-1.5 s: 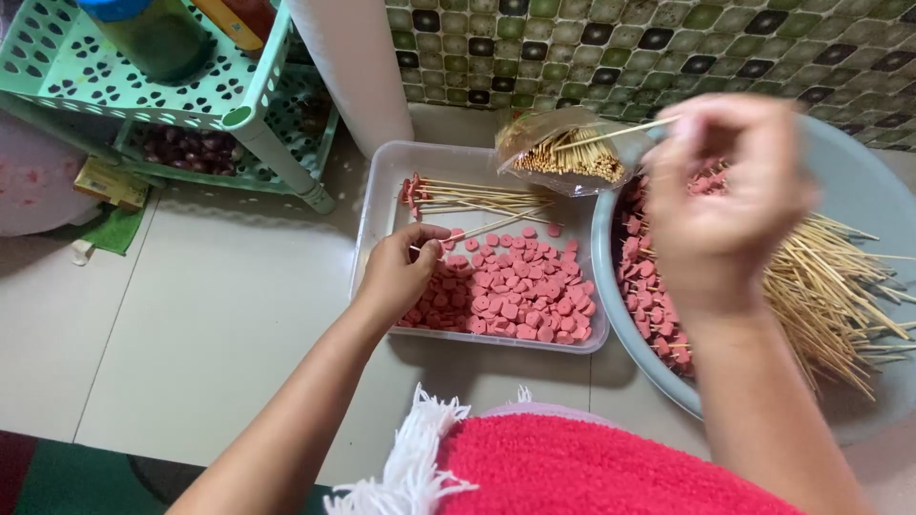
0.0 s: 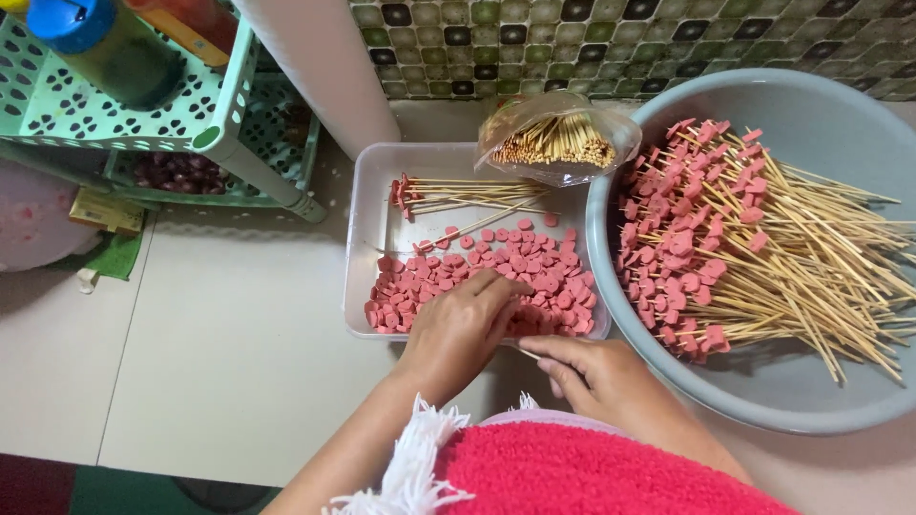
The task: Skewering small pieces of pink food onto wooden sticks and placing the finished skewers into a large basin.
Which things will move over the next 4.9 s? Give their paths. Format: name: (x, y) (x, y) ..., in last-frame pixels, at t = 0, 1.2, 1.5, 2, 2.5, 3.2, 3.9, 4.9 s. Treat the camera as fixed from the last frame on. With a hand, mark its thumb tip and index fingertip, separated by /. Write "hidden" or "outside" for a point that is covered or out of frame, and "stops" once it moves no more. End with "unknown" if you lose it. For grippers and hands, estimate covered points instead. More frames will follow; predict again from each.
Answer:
plastic bag of wooden skewers: (558, 140) (558, 140) (558, 140) (558, 140) (558, 140) (546, 135) (537, 132) (556, 138)
wooden skewer: (532, 355) (523, 295) (527, 297) (527, 296) (524, 295) (480, 181) hidden hidden
left hand: (519, 302)/(523, 289) (460, 259)/(447, 236) (466, 270)/(466, 239) (468, 271)/(466, 230) (484, 287)/(481, 266) (408, 220)/(423, 203) (444, 282)/(452, 270) (457, 286)/(458, 280)
right hand: (546, 367)/(520, 347) (565, 329)/(535, 294) (566, 328)/(536, 296) (565, 325)/(528, 294) (552, 319)/(526, 289) (594, 165)/(557, 134) (560, 148)/(562, 147) (668, 216)/(646, 201)

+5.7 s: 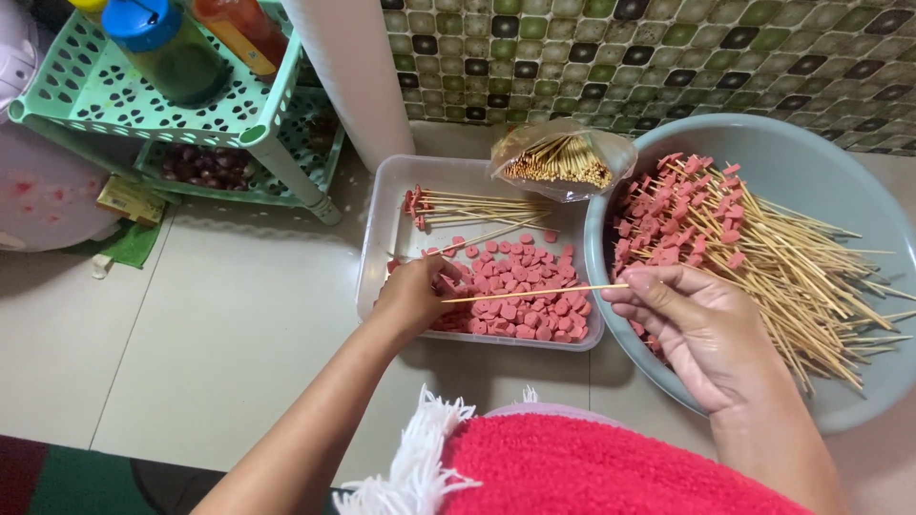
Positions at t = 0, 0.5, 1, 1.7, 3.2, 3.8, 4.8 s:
plastic bag of wooden skewers: (561, 160) (561, 160) (561, 160) (561, 160) (561, 160) (561, 160) (546, 144)
wooden skewer: (535, 293) (531, 312) (532, 340) (545, 300) (547, 276) (529, 293) hidden
pink food slice: hidden hidden hidden (479, 272) (480, 243) (477, 279) hidden
left hand: (467, 299)/(460, 284) (437, 308)/(459, 289) (444, 308)/(467, 295) (479, 290)/(473, 264) (477, 253)/(485, 213) (484, 286)/(476, 282) (456, 237)/(458, 241)
right hand: (638, 284)/(627, 271) (616, 323)/(608, 313) (588, 365)/(564, 346) (588, 330)/(551, 314) (580, 303)/(549, 282) (554, 309)/(532, 301) (572, 166)/(566, 156)

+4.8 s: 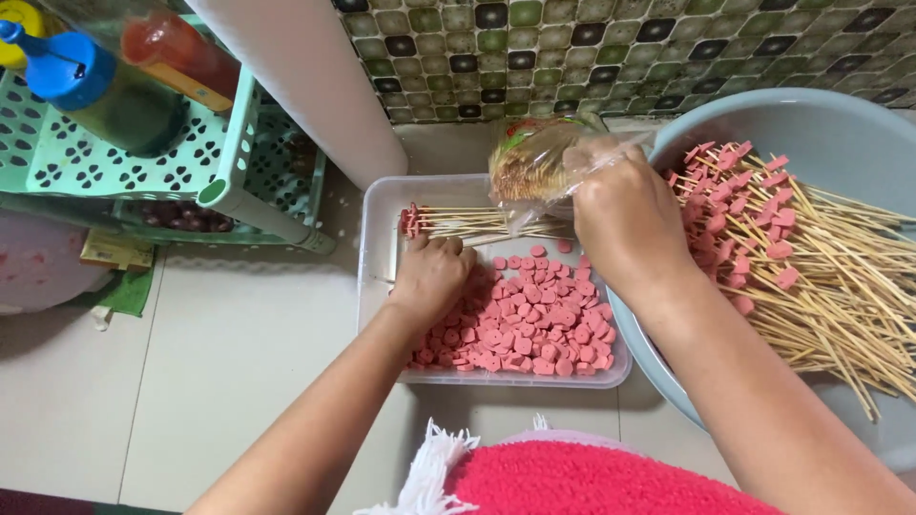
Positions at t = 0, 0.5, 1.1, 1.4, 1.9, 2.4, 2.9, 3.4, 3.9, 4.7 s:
plastic bag of wooden skewers: (551, 164) (547, 161) (549, 167) (549, 164) (576, 178) stops
wooden skewer: hidden hidden hidden hidden (706, 241) (598, 388) (572, 413) (552, 404) (539, 368) (548, 375)
left hand: (459, 260)/(463, 263) (447, 267)/(460, 269) (443, 271)/(456, 266) (431, 252)/(442, 249) (471, 281)/(482, 268) (509, 344)/(521, 335) (504, 361)/(514, 349) (467, 337)/(480, 319) (467, 330)/(454, 301) (488, 350)/(491, 320)
right hand: (584, 186)/(575, 175) (584, 185)/(581, 192) (584, 174)/(580, 179) (581, 190)/(580, 193) (860, 242)/(834, 263) (693, 358)/(697, 361) (630, 439)/(609, 407) (563, 425)/(536, 390) (573, 403)/(539, 361) (583, 404)/(545, 366)

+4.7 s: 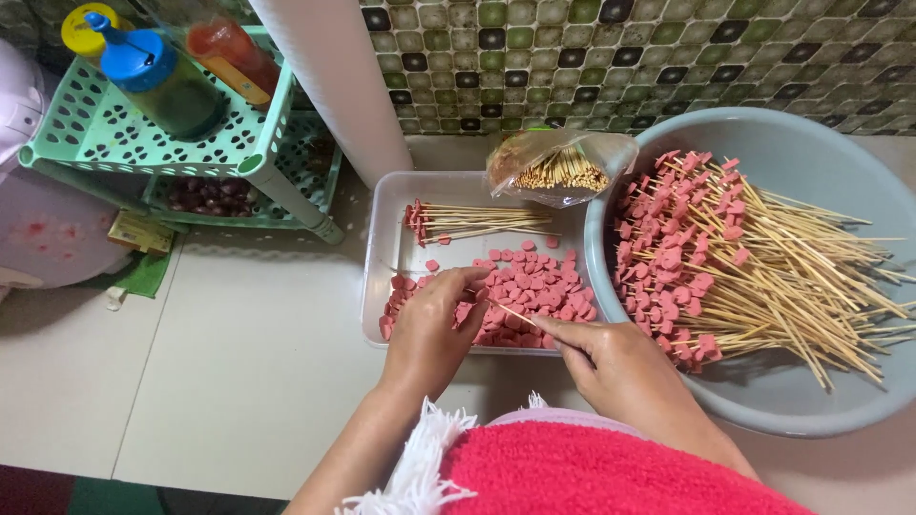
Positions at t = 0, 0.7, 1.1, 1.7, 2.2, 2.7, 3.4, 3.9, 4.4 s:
plastic bag of wooden skewers: (558, 166) (558, 166) (558, 166) (542, 153) (543, 147) (540, 150) (556, 148) (558, 158) (528, 176)
wooden skewer: (535, 325) (535, 332) (484, 214) hidden hidden hidden hidden hidden hidden
pink food slice: (481, 293) (507, 323) (421, 216) hidden hidden hidden hidden hidden hidden
left hand: (484, 302)/(487, 276) (508, 331)/(512, 319) (424, 221)/(422, 223) (461, 305)/(459, 281) (452, 276)/(454, 270) (462, 277)/(462, 275) (458, 272)/(458, 275) (456, 271)/(458, 270) (451, 273)/(452, 275)
right hand: (566, 348)/(534, 319) (551, 349)/(529, 326) (607, 217)/(593, 215) (548, 181)/(548, 184) (567, 160)/(571, 162) (562, 175)/(558, 184) (555, 178)/(535, 182) (536, 194)/(533, 198) (547, 202)/(546, 200)

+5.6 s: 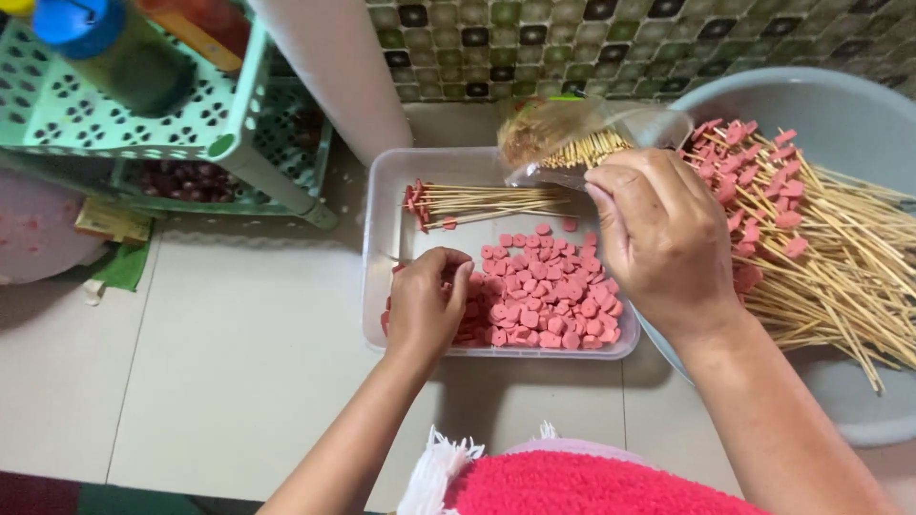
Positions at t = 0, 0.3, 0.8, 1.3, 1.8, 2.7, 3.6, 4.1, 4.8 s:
wooden skewer: hidden (592, 162) (594, 167) (672, 131) (659, 192) (584, 284) (560, 269) (560, 262) (570, 263)
left hand: (465, 265)/(466, 267) (469, 266)/(468, 268) (467, 266)/(468, 268) (467, 265)/(468, 267) (456, 258)/(459, 258) (507, 249)/(499, 246) (485, 233)/(487, 224) (492, 237)/(485, 225) (509, 250)/(501, 231)
right hand: (598, 177)/(593, 176) (605, 184)/(594, 183) (605, 191)/(601, 188) (784, 111)/(777, 112) (817, 139)/(808, 132) (665, 290)/(639, 276) (606, 291)/(575, 274) (606, 289)/(576, 267) (611, 282)/(576, 264)

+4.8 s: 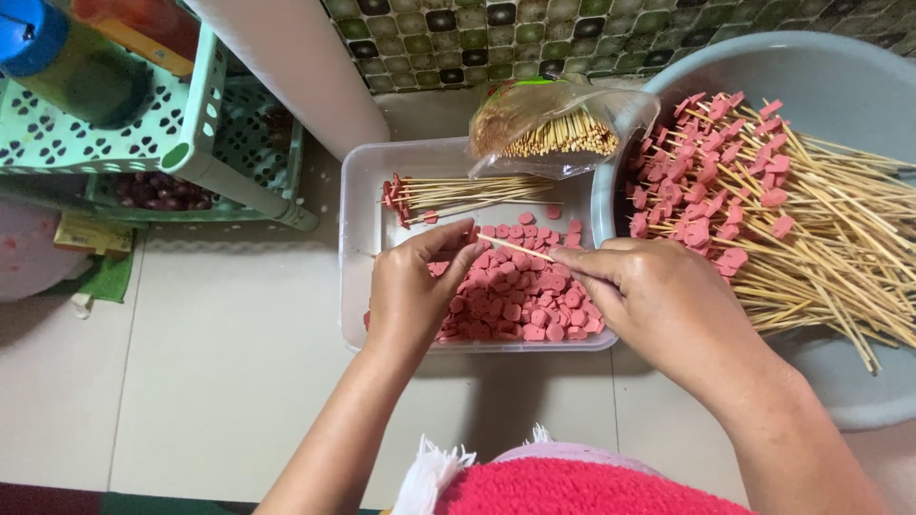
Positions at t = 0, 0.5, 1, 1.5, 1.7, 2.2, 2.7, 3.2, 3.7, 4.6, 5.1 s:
wooden skewer: (544, 257) (561, 226) (490, 238) (438, 166) (440, 173) (440, 175) (445, 174) (439, 170) (442, 169) (438, 178) (442, 179)
pink food slice: (474, 233) (489, 186) (420, 223) (371, 161) (375, 169) (380, 169) (383, 171) (395, 168) (399, 169) (381, 176) (382, 176)
left hand: (481, 246)/(474, 226) (476, 276)/(468, 260) (460, 270)/(453, 261) (434, 255)/(433, 227) (433, 254)/(438, 217) (433, 248)/(445, 226) (427, 247)/(435, 218) (428, 240)/(430, 227) (453, 268)/(428, 252) (432, 246)/(439, 249) (424, 258)/(437, 241)
right hand: (585, 276)/(551, 258) (605, 256)/(601, 221) (560, 258)/(521, 238) (484, 213)/(463, 180) (488, 230)/(475, 190) (492, 228)/(475, 206) (485, 226)/(485, 218) (480, 212)/(486, 211) (483, 200)/(488, 194) (483, 198)/(485, 195) (444, 215)/(448, 210)

